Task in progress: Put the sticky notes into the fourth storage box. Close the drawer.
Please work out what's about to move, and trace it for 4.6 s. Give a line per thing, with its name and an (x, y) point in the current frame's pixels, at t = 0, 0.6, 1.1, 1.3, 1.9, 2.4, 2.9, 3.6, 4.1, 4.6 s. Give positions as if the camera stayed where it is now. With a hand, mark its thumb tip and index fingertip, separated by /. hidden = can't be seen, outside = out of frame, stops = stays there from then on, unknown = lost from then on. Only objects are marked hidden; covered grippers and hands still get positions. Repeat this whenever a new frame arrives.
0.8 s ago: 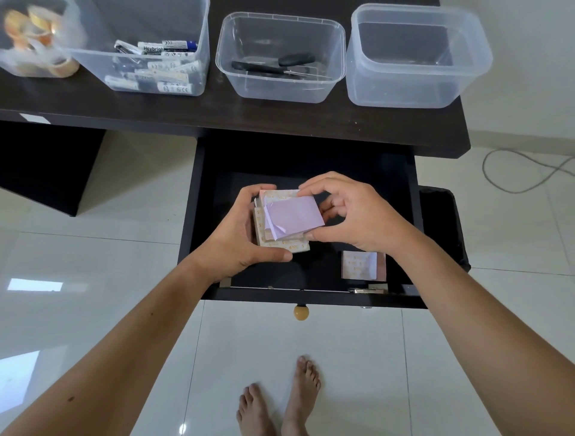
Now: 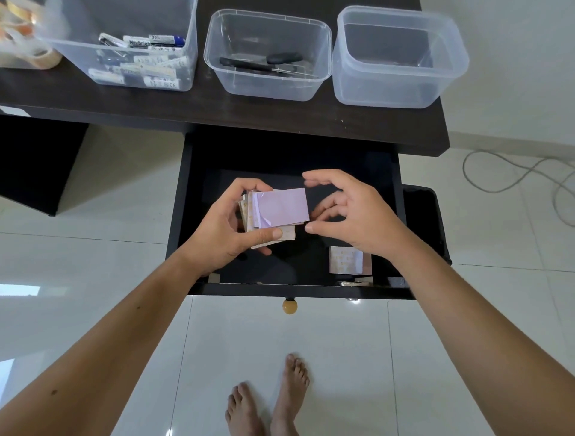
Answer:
stack of sticky note pads, purple and beige: (272, 215) (269, 212) (264, 217) (261, 219) (278, 181) (414, 37) (422, 19) (394, 47) (388, 52) (388, 52)
pink patterned sticky note pad: (349, 261) (347, 267) (299, 206) (286, 204) (292, 155) (436, 6) (427, 2) (394, 37) (398, 31) (398, 31)
left hand: (278, 235)/(269, 193) (276, 230)/(265, 191) (276, 235)/(269, 194) (275, 234)/(268, 193) (289, 169)/(264, 127) (421, 15)/(372, 19) (417, 4)/(401, 28) (379, 40)/(370, 43) outside (268, 271)/(256, 235)
right hand: (309, 227)/(306, 176) (344, 264)/(333, 256) (314, 199)/(289, 179) (297, 193)/(274, 178) (313, 147)/(309, 130) (453, 7)/(448, 5) (438, 2)/(419, 21) (406, 35)/(400, 47) outside (365, 259)/(372, 239)

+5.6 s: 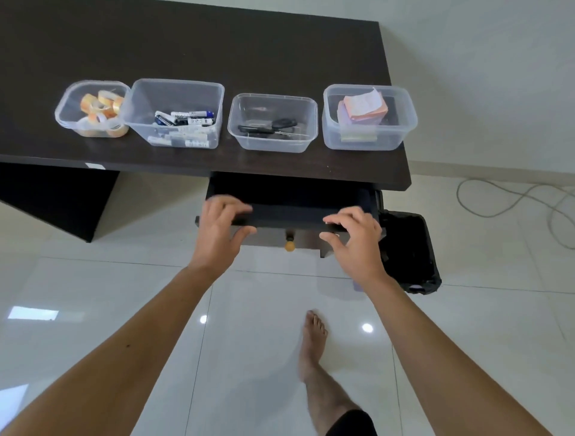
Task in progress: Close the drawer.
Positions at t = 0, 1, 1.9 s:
black drawer with wooden knob: (291, 209) (290, 195) (292, 194)
left hand: (250, 228)/(246, 208) (255, 179)/(234, 168) (242, 170)/(240, 167)
right hand: (323, 234)/(328, 222) (322, 185)/(348, 175) (330, 187)/(345, 177)

